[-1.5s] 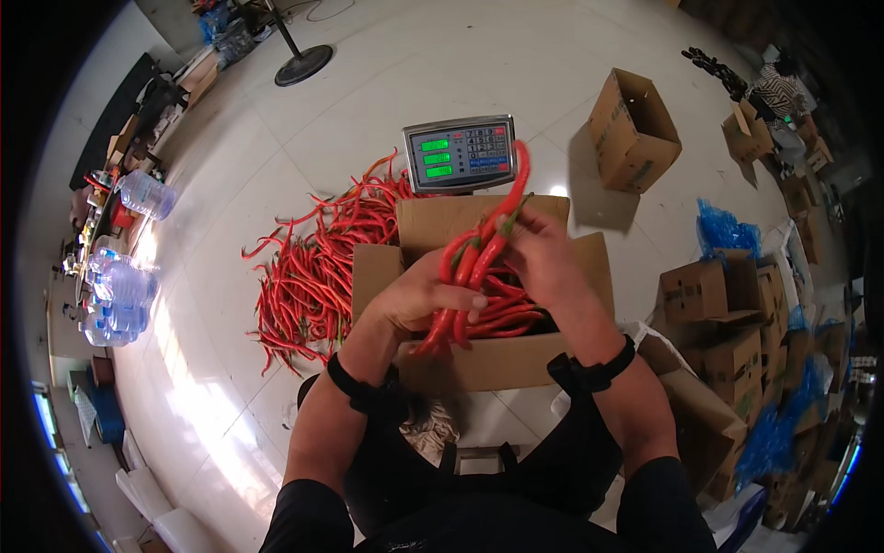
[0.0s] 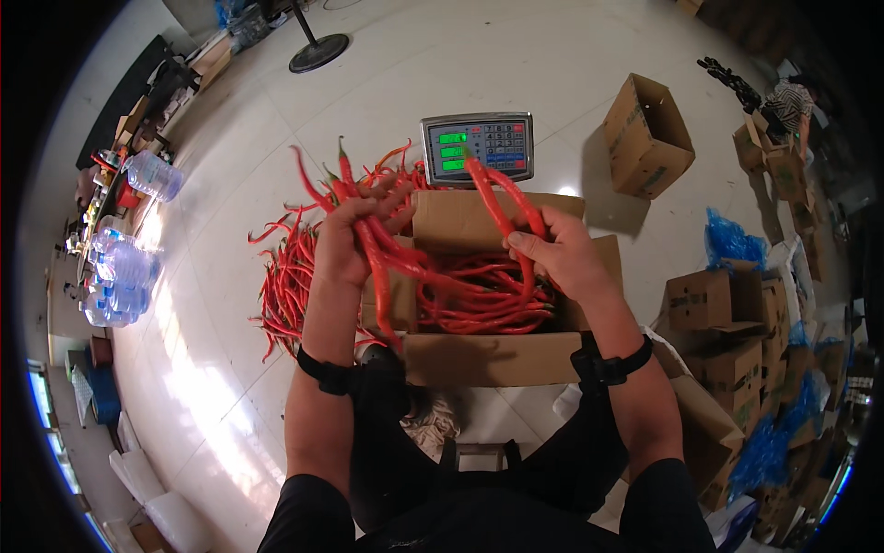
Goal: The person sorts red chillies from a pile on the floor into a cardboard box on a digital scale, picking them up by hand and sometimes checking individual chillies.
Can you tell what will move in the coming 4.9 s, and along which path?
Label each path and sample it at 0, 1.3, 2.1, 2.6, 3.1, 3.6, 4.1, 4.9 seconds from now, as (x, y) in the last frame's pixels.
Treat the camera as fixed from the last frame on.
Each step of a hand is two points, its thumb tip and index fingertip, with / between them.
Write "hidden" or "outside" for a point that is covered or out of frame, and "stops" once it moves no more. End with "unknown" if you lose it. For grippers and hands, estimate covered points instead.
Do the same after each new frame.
bunch of red chillies: (367, 232) (456, 214) (463, 221) (459, 224) (459, 224) (428, 232) (401, 249) (427, 238)
long red chilli: (525, 214) (519, 252) (523, 263) (525, 257) (526, 254) (522, 235) (505, 225) (499, 241)
left hand: (370, 199)/(390, 181) (478, 205)/(474, 186) (485, 213)/(486, 200) (480, 210)/(474, 196) (480, 208)/(474, 195) (442, 211)/(437, 200) (404, 223)/(409, 218) (428, 209)/(435, 209)
right hand: (514, 238)/(514, 234) (531, 264)/(502, 291) (521, 282)/(530, 270) (534, 270)/(542, 258) (536, 267)/(544, 253) (531, 241)/(527, 226) (489, 241)/(488, 222) (498, 254)/(502, 239)

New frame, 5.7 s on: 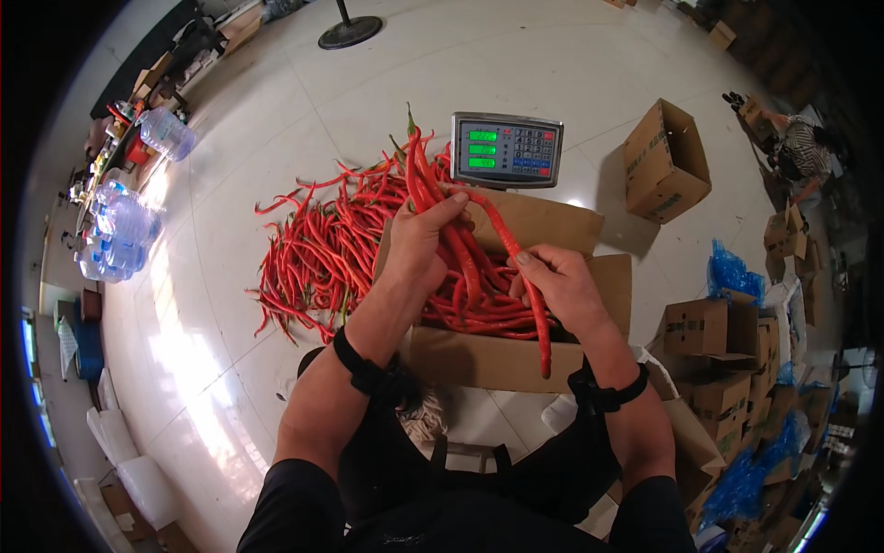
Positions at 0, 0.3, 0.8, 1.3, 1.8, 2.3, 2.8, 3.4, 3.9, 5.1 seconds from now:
bunch of red chillies: (445, 221) (447, 219) (460, 221) (458, 222) (408, 206) (408, 209) (466, 222) (484, 230) (483, 232) (462, 222)
long red chilli: (517, 257) (516, 257) (521, 254) (522, 253) (580, 225) (503, 254) hidden hidden hidden hidden
long red chilli: hidden hidden hidden hidden hidden hidden hidden hidden (514, 247) (542, 226)
left hand: (459, 197)/(455, 191) (461, 193)/(456, 190) (483, 209)/(470, 192) (481, 209)/(472, 191) (401, 161)/(410, 162) (399, 160)/(415, 156) (467, 183)/(474, 183) (511, 220)/(511, 216) (514, 224)/(514, 224) (505, 227)/(505, 205)
right hand: (522, 256)/(511, 268) (521, 258)/(510, 273) (513, 267)/(526, 262) (521, 261)/(520, 265) (583, 236)/(588, 229) (518, 246)/(517, 236) (476, 289)/(476, 260) (498, 256)/(481, 266) (513, 263)/(510, 259) (564, 224)/(557, 230)

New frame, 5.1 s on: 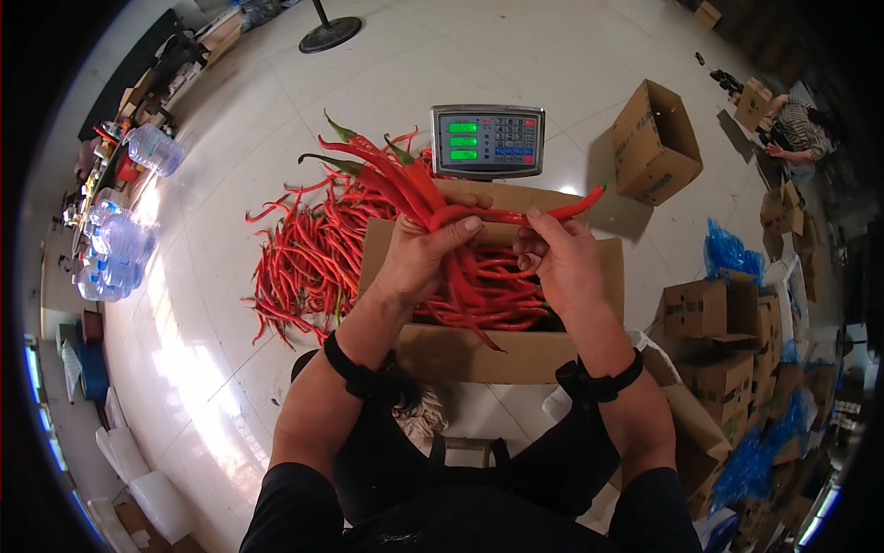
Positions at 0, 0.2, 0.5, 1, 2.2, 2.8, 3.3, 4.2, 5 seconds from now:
bunch of red chillies: (431, 221) (432, 220) (434, 217) (437, 223) (435, 249) (372, 230) (366, 211) (444, 220) (441, 226)
long red chilli: (514, 217) (510, 215) (499, 217) (502, 223) (535, 216) (546, 226) (490, 272) hidden hidden
wavy orange-red chilli: hidden hidden hidden hidden hidden hidden hidden (476, 231) (553, 209)
left hand: (474, 223)/(473, 200) (472, 216)/(475, 198) (464, 208)/(465, 199) (467, 211)/(471, 207) (444, 212)/(456, 209) (372, 185)/(377, 187) (373, 170)/(378, 171) (473, 204)/(470, 206) (484, 237)/(487, 215)
right hand: (538, 213)/(532, 219) (538, 210)/(530, 220) (520, 220)/(513, 238) (517, 235)/(524, 219) (525, 235)/(525, 211) (554, 234)/(553, 227) (517, 287)/(513, 286) (487, 259)/(488, 250) (563, 205)/(547, 200)

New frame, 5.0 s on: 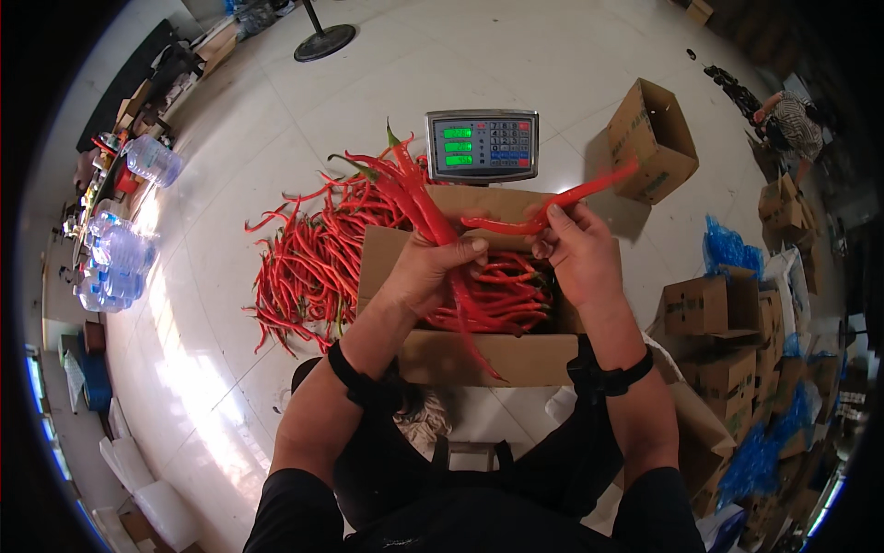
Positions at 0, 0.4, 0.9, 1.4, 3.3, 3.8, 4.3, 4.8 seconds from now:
bunch of red chillies: (437, 232) (422, 234) (415, 235) (418, 238) (408, 225) (431, 230) (398, 225) (402, 229)
wavy orange-red chilli: (547, 212) (493, 222) (479, 238) (484, 238) hidden hidden hidden hidden
long orange-red chilli: hidden (389, 184) (391, 189) (386, 193) (405, 199) (462, 225) (466, 229) (482, 245)
left hand: (479, 242)/(482, 220) (437, 208)/(451, 195) (415, 193)/(431, 192) (439, 207)/(443, 187) (418, 231)/(430, 166) (461, 234)/(465, 178) (420, 189)/(421, 168) (418, 190)/(424, 189)
right hand: (556, 208)/(541, 203) (524, 223)/(514, 229) (494, 251)/(492, 235) (493, 255)/(484, 259) (494, 261)/(493, 255) (478, 265)/(474, 262) (492, 267)/(481, 267) (495, 262)/(474, 236)

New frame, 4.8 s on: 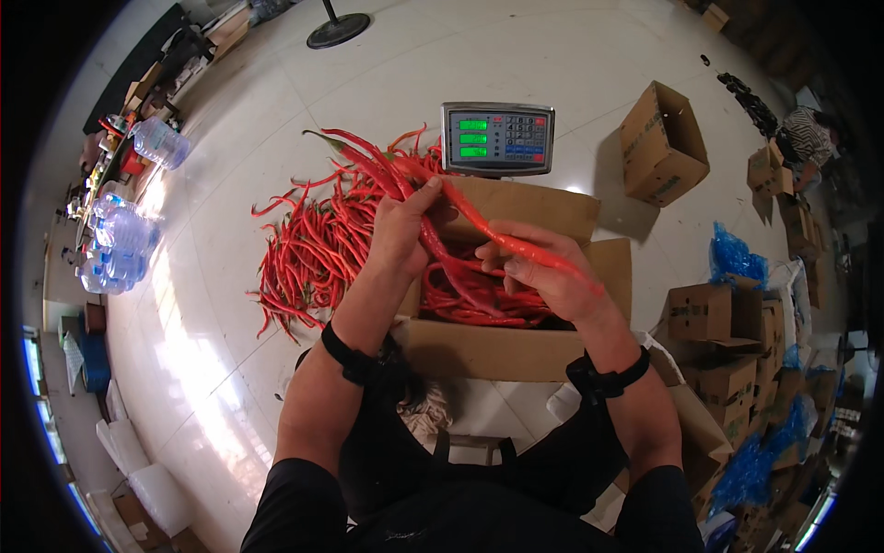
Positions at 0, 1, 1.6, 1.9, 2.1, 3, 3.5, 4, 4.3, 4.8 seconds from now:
bunch of red chillies: (417, 218) (478, 233) (475, 228) (472, 226) (471, 228) (456, 226) (464, 230) (469, 229) (475, 232) (463, 226)
long orange-red chilli: (497, 238) (531, 207) (506, 208) (508, 212) (516, 216) (513, 208) (507, 221) (510, 227) (522, 256) hidden
left hand: (435, 179)/(441, 179) (512, 245)/(516, 204) (508, 221)/(509, 189) (505, 220)/(510, 200) (507, 219)/(513, 209) (489, 206)/(492, 195) (495, 215)/(500, 210) (500, 217)/(505, 219) (499, 215)/(502, 241) (470, 197)/(487, 195)
right hand: (511, 256)/(491, 228) (519, 230)/(531, 224) (520, 230)/(521, 209) (525, 239)/(526, 212) (529, 237)/(533, 212) (536, 231)/(536, 207) (520, 241)/(523, 221) (530, 242)/(527, 227) (538, 265)/(534, 261) (517, 242)/(519, 244)

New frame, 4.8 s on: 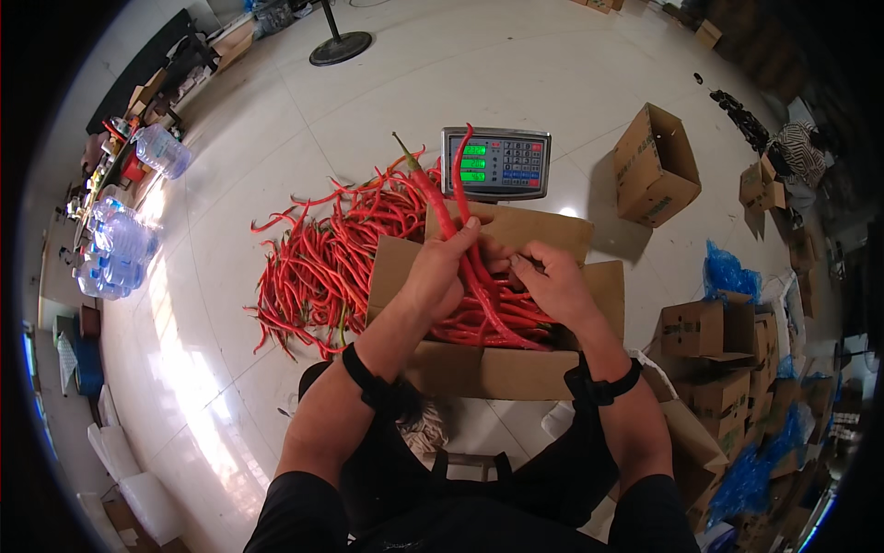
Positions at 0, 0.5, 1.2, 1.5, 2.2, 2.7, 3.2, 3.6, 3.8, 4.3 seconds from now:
bunch of red chillies: (463, 249) (469, 252) (445, 229) (485, 255) (503, 232) (511, 248) (516, 230) (515, 234) (521, 235) (525, 227)
slender red chilli: (474, 249) (482, 256) (558, 212) (568, 225) (534, 241) (545, 238) (558, 237) (553, 243) (558, 245) (561, 238)
left hand: (470, 220)/(486, 219) (476, 222)/(495, 220) (441, 195)/(469, 213) (477, 251)/(482, 197) (494, 259)/(510, 259) (427, 195)/(443, 177) (429, 198)/(449, 177) (427, 201)/(442, 187) (439, 209)/(445, 199) (441, 209)/(446, 203)
right hand: (514, 264)/(516, 266) (487, 284)/(482, 278) (567, 232)/(573, 221) (559, 231)/(564, 234) (521, 263)/(530, 247) (537, 262)/(547, 249) (546, 255)/(557, 247) (540, 260)/(550, 254) (544, 260)/(551, 254) (558, 259)/(558, 253)

